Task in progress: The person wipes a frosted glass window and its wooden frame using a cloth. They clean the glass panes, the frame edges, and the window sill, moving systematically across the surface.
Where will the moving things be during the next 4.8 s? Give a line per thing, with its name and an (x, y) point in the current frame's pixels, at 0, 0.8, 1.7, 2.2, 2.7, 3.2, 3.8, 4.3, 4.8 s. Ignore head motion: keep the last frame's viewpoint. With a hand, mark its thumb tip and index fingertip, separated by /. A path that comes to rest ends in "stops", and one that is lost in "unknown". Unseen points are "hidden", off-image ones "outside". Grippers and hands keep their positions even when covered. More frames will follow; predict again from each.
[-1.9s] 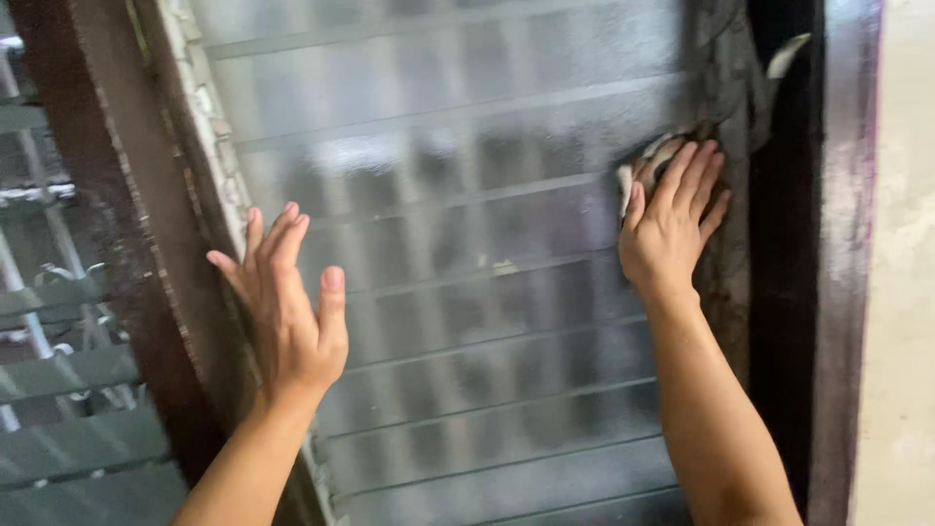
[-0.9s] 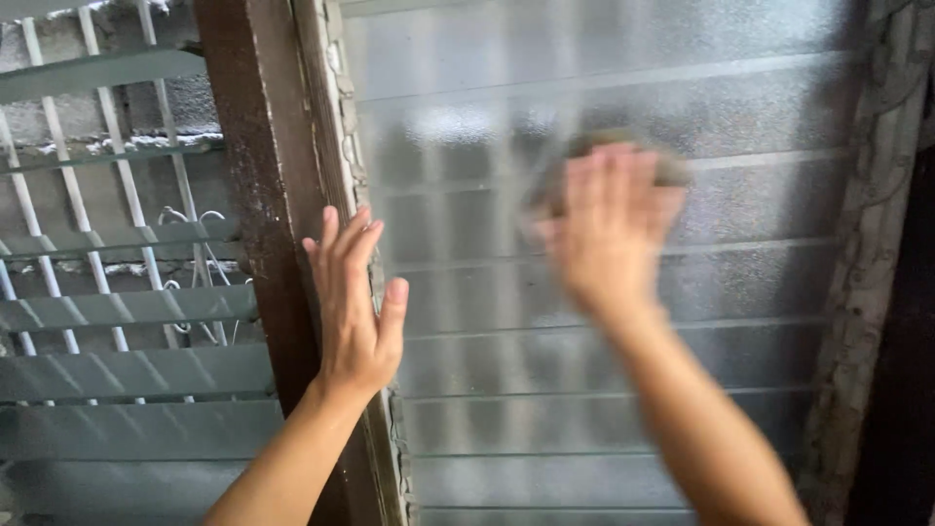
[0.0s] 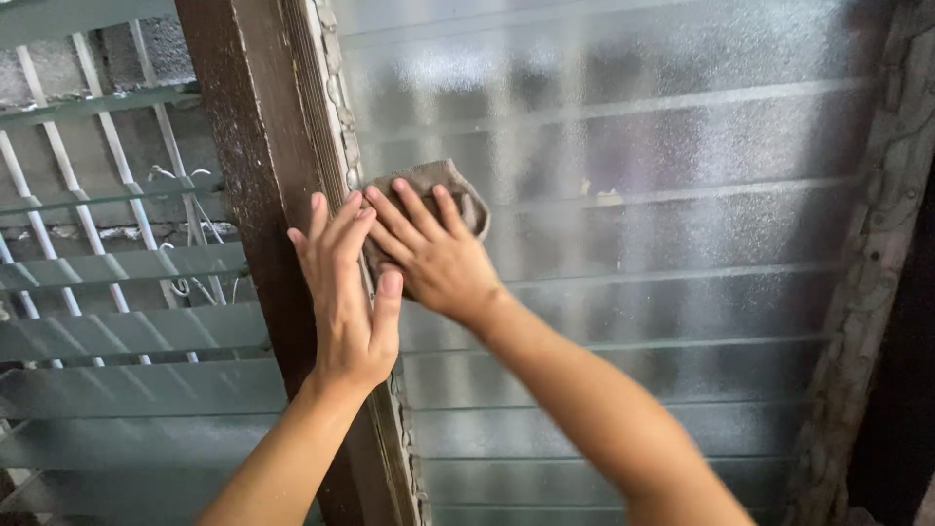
gray cleaning cloth: (425, 216) (520, 237) (862, 211) (476, 231) (438, 305) (733, 293) (634, 313) (618, 307) (829, 348)
left hand: (393, 273)/(367, 210) (475, 279)/(452, 216) (619, 282)/(599, 222) (504, 309)/(476, 243) (432, 325)/(399, 261) (474, 336)/(449, 280) (505, 356)/(481, 298) (611, 351)/(591, 288) (630, 374)/(610, 318)
right hand: (383, 267)/(363, 208) (482, 288)/(473, 225) (787, 221)/(864, 162) (433, 273)/(434, 217) (385, 343)/(375, 287) (654, 310)/(705, 250) (585, 346)/(591, 287) (561, 338)/(577, 279) (781, 360)/(818, 309)

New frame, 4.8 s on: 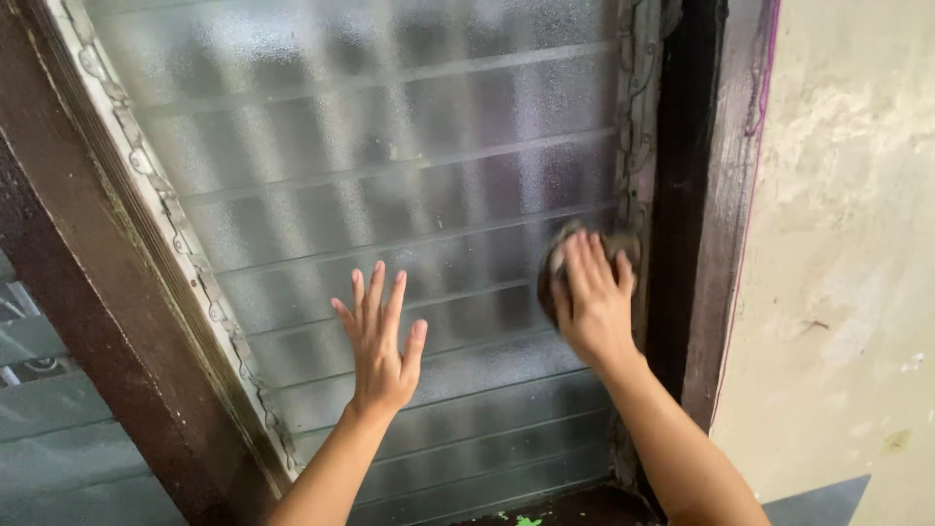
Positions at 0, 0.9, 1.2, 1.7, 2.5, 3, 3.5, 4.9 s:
gray cleaning cloth: (586, 266) (546, 306) (463, 320) (380, 360) (294, 402) (423, 383) (411, 396) (604, 399)
left hand: (420, 321)/(399, 274) (320, 398)/(293, 359) (277, 409)/(251, 367) (270, 430)/(252, 386) (255, 452)/(240, 402) (274, 445)/(258, 398) (310, 446)/(291, 399) (488, 421)/(470, 375)
right hand: (556, 281)/(577, 235) (513, 321)/(539, 279) (421, 340)/(437, 296) (363, 396)/(345, 363) (274, 443)/(255, 404) (390, 407)/(387, 368) (386, 425)/(379, 387) (569, 414)/(597, 376)

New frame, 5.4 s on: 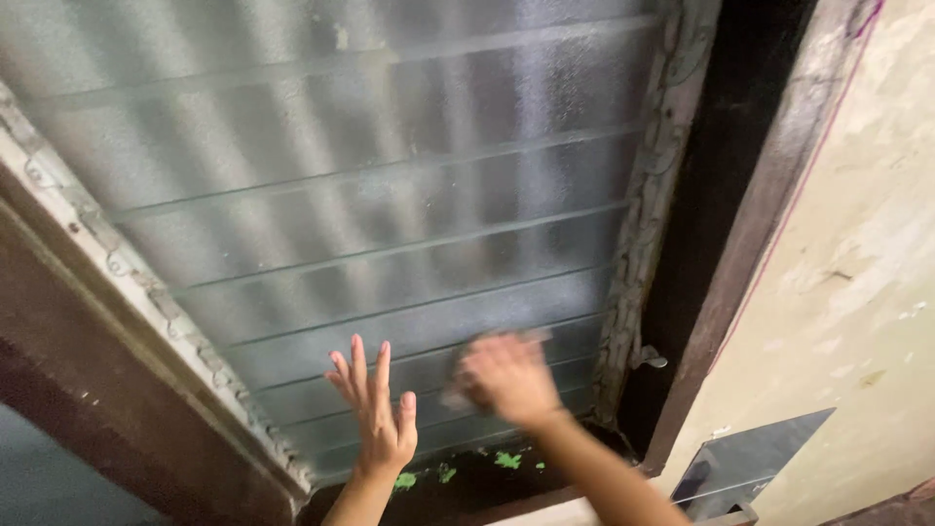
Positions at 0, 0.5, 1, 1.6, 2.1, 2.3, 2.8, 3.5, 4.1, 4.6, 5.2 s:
gray cleaning cloth: (494, 368) (404, 376) (566, 347) (322, 397) (511, 356) (355, 388) (307, 425) (431, 402) (521, 381) (477, 391) (547, 376)
left hand: (409, 394)/(384, 348) (371, 413)/(345, 365) (320, 429)/(294, 383) (289, 471)/(259, 419) (272, 489)/(250, 436) (276, 497)/(251, 440) (288, 492)/(257, 444) (315, 482)/(288, 437) (384, 455)/(361, 412) (423, 443)/(400, 398) (494, 433)/(476, 385)
right hand: (487, 379)/(474, 358) (377, 410)/(378, 364) (525, 357)/(558, 324) (325, 421)/(289, 392) (474, 361)/(503, 333) (345, 413)/(323, 380) (317, 460)/(283, 430) (425, 436)/(399, 404) (496, 399)/(493, 372) (450, 405)/(452, 370) (524, 369)/(571, 357)

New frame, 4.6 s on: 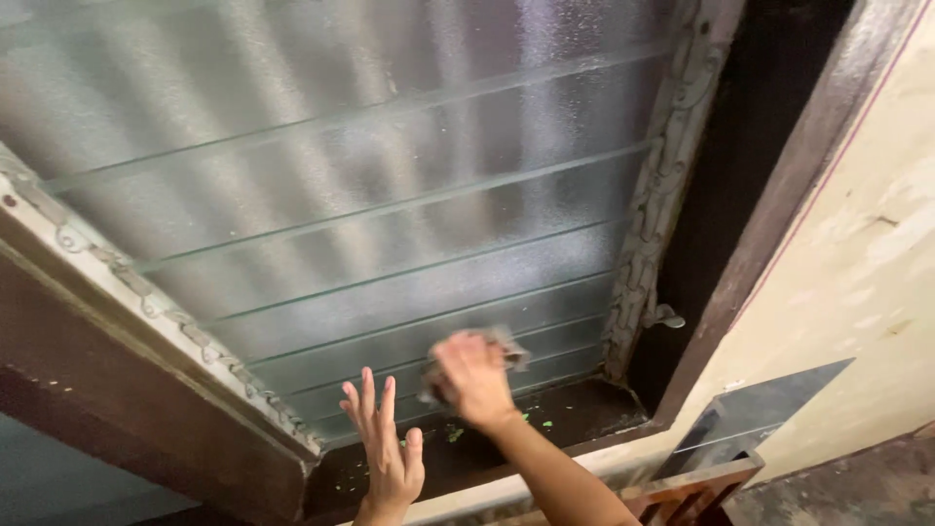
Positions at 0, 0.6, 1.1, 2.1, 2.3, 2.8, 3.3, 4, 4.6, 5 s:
gray cleaning cloth: (473, 364) (545, 346) (544, 391) (546, 354) (543, 355) (519, 364) (417, 399) (316, 472) (417, 470) (409, 499)
left hand: (417, 428)/(390, 382) (492, 412)/(470, 363) (470, 426)/(455, 375) (440, 433)/(431, 376) (427, 434)/(418, 379) (342, 471)/(331, 414) outside/(215, 479) outside/(213, 488) (362, 459)/(375, 454) (406, 435)/(398, 451)
right hand: (445, 379)/(446, 344) (522, 340)/(570, 325) (569, 383)/(570, 370) (567, 341)/(561, 335) (561, 341)/(565, 335) (531, 348)/(530, 351) (434, 376)/(430, 376) (342, 428)/(329, 434) (454, 437)/(436, 429) (419, 497)/(416, 470)

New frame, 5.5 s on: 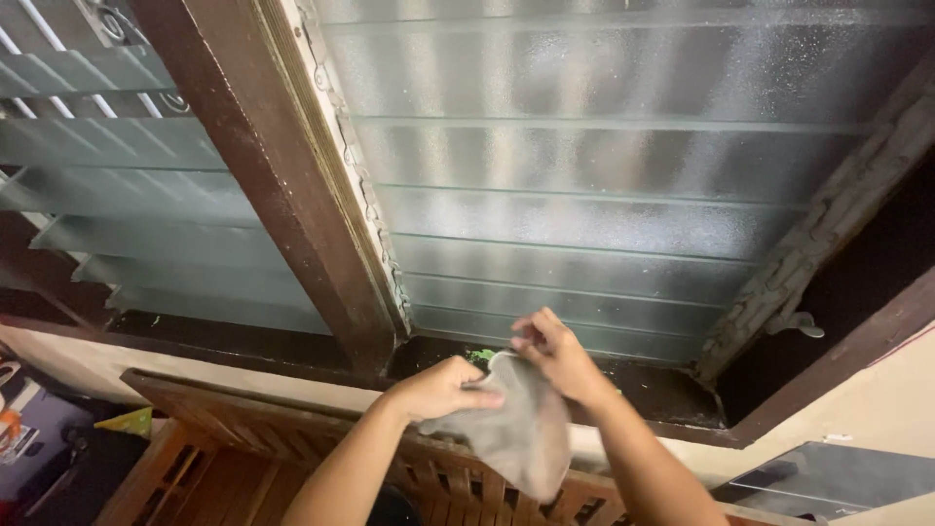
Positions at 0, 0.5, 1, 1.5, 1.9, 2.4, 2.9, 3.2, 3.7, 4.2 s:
gray cleaning cloth: (511, 424) (492, 400) (475, 376) (459, 331) outside outside outside outside hidden hidden
left hand: (500, 404)/(484, 408) (481, 359)/(479, 354) (449, 327)/(439, 329) (454, 370)/(442, 339) (212, 123)/(156, 45) outside outside outside outside outside
right hand: (521, 341)/(522, 337) (526, 406)/(519, 412) (505, 366)/(498, 367) (482, 320)/(474, 311) outside outside outside unknown

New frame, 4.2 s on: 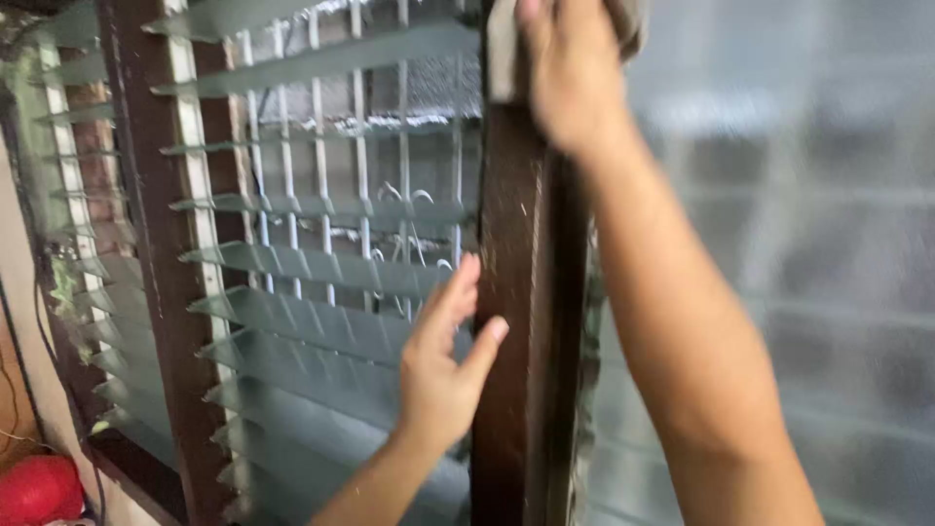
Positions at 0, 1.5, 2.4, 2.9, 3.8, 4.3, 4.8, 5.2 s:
gray cleaning cloth: hidden (548, 371) outside outside outside outside outside outside
left hand: (495, 322)/(469, 264) (456, 523)/(437, 443) outside outside outside outside outside outside

